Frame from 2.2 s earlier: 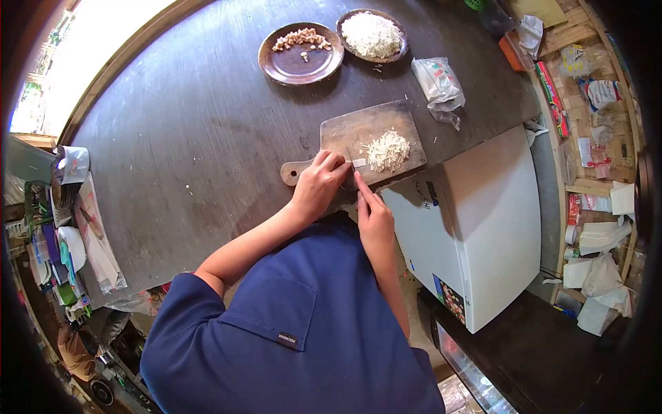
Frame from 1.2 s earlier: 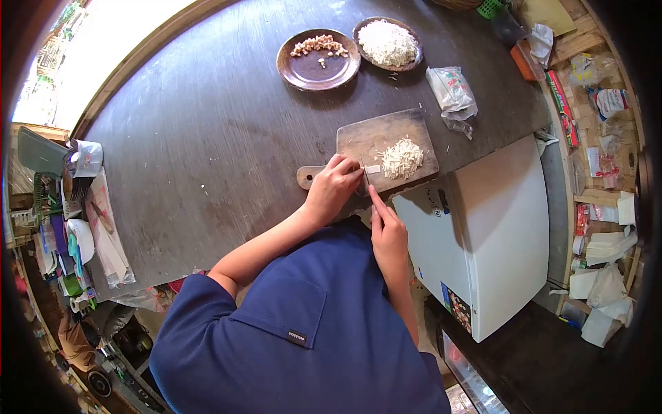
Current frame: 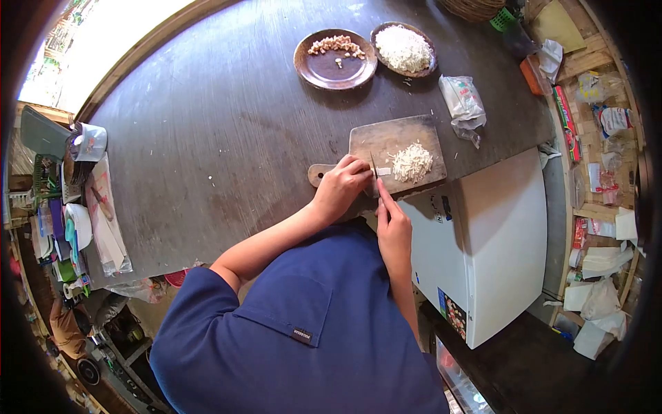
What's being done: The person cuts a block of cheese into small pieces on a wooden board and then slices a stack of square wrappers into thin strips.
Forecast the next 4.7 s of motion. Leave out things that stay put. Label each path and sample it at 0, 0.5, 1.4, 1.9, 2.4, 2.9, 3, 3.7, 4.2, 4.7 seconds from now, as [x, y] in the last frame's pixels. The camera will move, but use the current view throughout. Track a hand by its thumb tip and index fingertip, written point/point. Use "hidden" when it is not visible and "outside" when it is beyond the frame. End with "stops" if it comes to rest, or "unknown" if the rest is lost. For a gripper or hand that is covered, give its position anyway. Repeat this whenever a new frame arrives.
black-handled kitchen knife: [378, 180] [377, 188] [377, 190] [377, 191] [376, 190] [378, 194] [378, 194] [385, 190] [399, 186] [393, 171]
left hand: [366, 182]/[370, 173] [364, 182]/[370, 173] [365, 181]/[369, 174] [365, 182]/[369, 174] [365, 181]/[370, 173] [365, 178]/[369, 171] [364, 178]/[369, 171] [365, 175]/[368, 166] [352, 159]/[356, 144] [345, 156]/[347, 137]
right hand: [381, 204]/[381, 178] [381, 214]/[379, 190] [379, 214]/[379, 191] [378, 214]/[378, 191] [379, 215]/[379, 192] [380, 218]/[380, 196] [381, 219]/[381, 196] [382, 217]/[382, 194] [401, 207]/[400, 189] [392, 189]/[394, 169]

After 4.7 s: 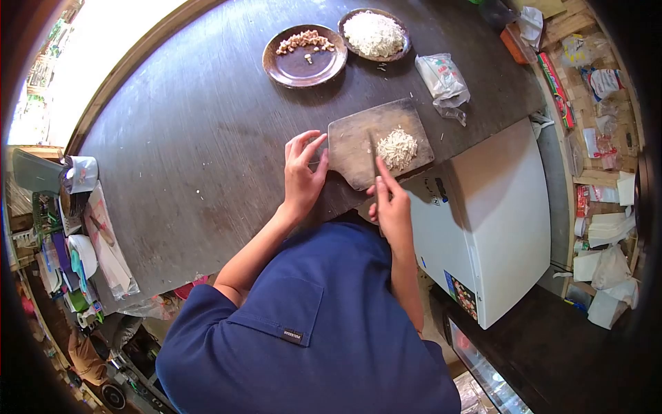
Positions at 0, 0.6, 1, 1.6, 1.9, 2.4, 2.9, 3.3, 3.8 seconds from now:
black-handled kitchen knife: [375, 161] [424, 171] [413, 170] [414, 171] [410, 171] [406, 175] [418, 173] [416, 171] [445, 170]
pile of thin wrapper strips: [397, 149] [397, 149] [397, 148] [389, 141] stops
left hand: [325, 153]/[324, 133] [384, 174]/[382, 137] [401, 170]/[395, 115] [386, 163]/[379, 112] [386, 147]/[377, 99] [356, 147]/[357, 129] [376, 145]/[371, 138] [389, 158]/[383, 116] [449, 117]/[450, 108]
right hand: [377, 180]/[377, 159] [421, 182]/[427, 163] [407, 182]/[416, 161] [408, 179]/[422, 164] [405, 181]/[426, 166] [410, 194]/[417, 191] [424, 187]/[427, 184] [413, 187]/[421, 184] [440, 184]/[436, 184]

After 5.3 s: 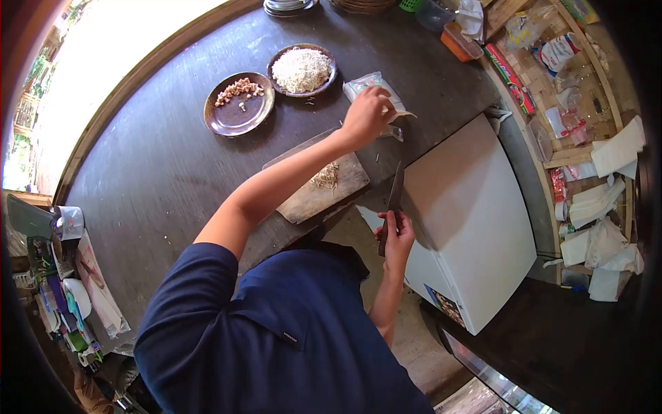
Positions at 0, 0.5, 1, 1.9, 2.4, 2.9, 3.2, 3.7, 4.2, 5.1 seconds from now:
black-handled kitchen knife: [394, 201] [371, 198] [341, 187] [346, 143] [329, 148] [325, 145] [322, 139] [323, 80] [334, 106] [339, 129]
wooden cutting board: [316, 176] [316, 176] [310, 175] [290, 143] [296, 142] stops
pile of thin wrapper strips: [326, 174] [326, 174] [326, 174] [304, 130] [308, 131] [307, 127] [304, 122] [305, 67] [297, 72] hidden
square wrapper sheet: [401, 114] [273, 170] [261, 191] [233, 146] stops
left hand: [394, 113]/[391, 109] [263, 139]/[267, 145] [256, 169]/[254, 165] [307, 149]/[291, 117] [310, 144]/[305, 114] [307, 139]/[311, 119] [303, 133]/[307, 113] [307, 80]/[306, 63] [282, 114]/[276, 100] [312, 138]/[289, 104]
right hand: [391, 211]/[388, 210] [350, 216]/[366, 209] [318, 210]/[343, 195] [341, 158]/[354, 151] [328, 160]/[338, 147] [324, 157]/[333, 142] [322, 151]/[331, 136] [323, 90]/[331, 78] [339, 123]/[349, 113] [346, 143]/[346, 130]

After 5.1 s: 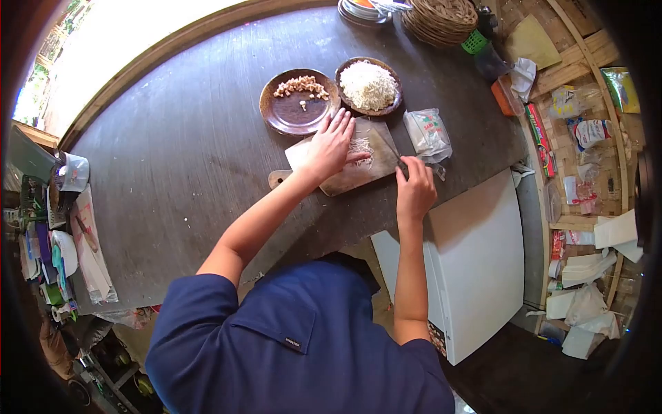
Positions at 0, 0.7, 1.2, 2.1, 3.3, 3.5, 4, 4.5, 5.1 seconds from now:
black-handled kitchen knife: [396, 156] [395, 159] [388, 169] [381, 175] [388, 129] [391, 94] [397, 164] [390, 167] [374, 178]
left hand: [367, 158]/[352, 116] [365, 158]/[345, 122] [354, 176]/[336, 144] [345, 164]/[361, 132] [373, 116]/[378, 104] [374, 84]/[377, 69] [351, 172]/[341, 134] [367, 172]/[354, 124] [349, 168]/[342, 146]
right hand: [398, 171]/[403, 160] [402, 171]/[406, 159] [388, 182]/[392, 171] [379, 188]/[389, 181] [387, 142]/[397, 134] [391, 102]/[400, 95] [396, 179]/[406, 171] [389, 183]/[400, 175] [374, 196]/[384, 188]

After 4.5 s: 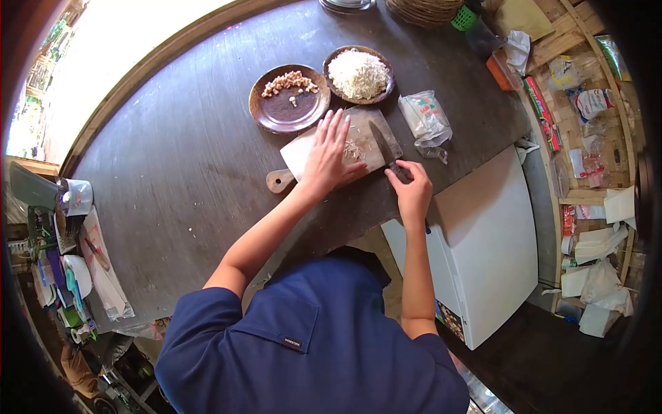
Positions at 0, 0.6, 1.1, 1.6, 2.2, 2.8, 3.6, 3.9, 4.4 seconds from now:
black-handled kitchen knife: [388, 155] [372, 169] [379, 160] [389, 162] [371, 175] [375, 176] [377, 159] [392, 96] [395, 168]
left hand: [365, 163]/[347, 116] [347, 161]/[337, 139] [345, 162]/[332, 142] [355, 160]/[342, 135] [354, 165]/[348, 134] [349, 160]/[346, 132] [357, 139]/[362, 127] [365, 66]/[367, 54] [345, 162]/[341, 139]
right hand: [389, 171]/[399, 162] [374, 187]/[384, 177] [384, 176]/[389, 165] [393, 179]/[400, 169] [373, 192]/[382, 182] [376, 192]/[384, 183] [379, 172]/[387, 162] [396, 110]/[404, 101] [396, 183]/[403, 176]

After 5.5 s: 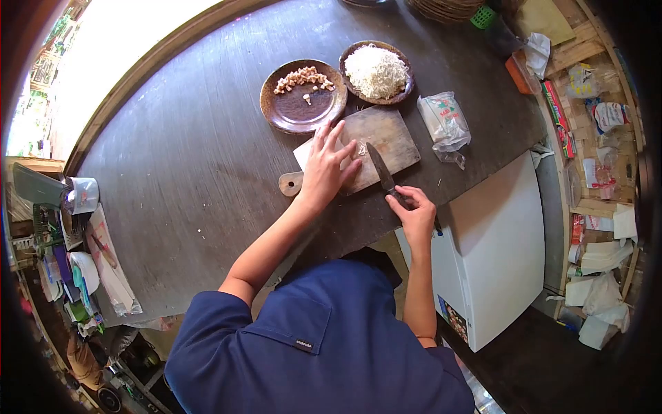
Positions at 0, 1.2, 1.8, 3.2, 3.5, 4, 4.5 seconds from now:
black-handled kitchen knife: [387, 180] [399, 154] [380, 181] [394, 181] [396, 180] [378, 178] [381, 170]
square wrapper sheet: [306, 155] [306, 155] [306, 155] [323, 158] [330, 164] [319, 163] [317, 164]
left hand: [357, 160]/[354, 144] [356, 143]/[347, 137] [352, 154]/[348, 145] [351, 152]/[348, 149] [351, 147]/[347, 143] [351, 160]/[348, 146] [361, 148]/[358, 131]
right hand: [389, 197]/[397, 187] [404, 171]/[411, 160] [386, 196]/[391, 183] [397, 199]/[405, 192] [399, 198]/[407, 190] [381, 194]/[391, 186] [384, 186]/[391, 177]

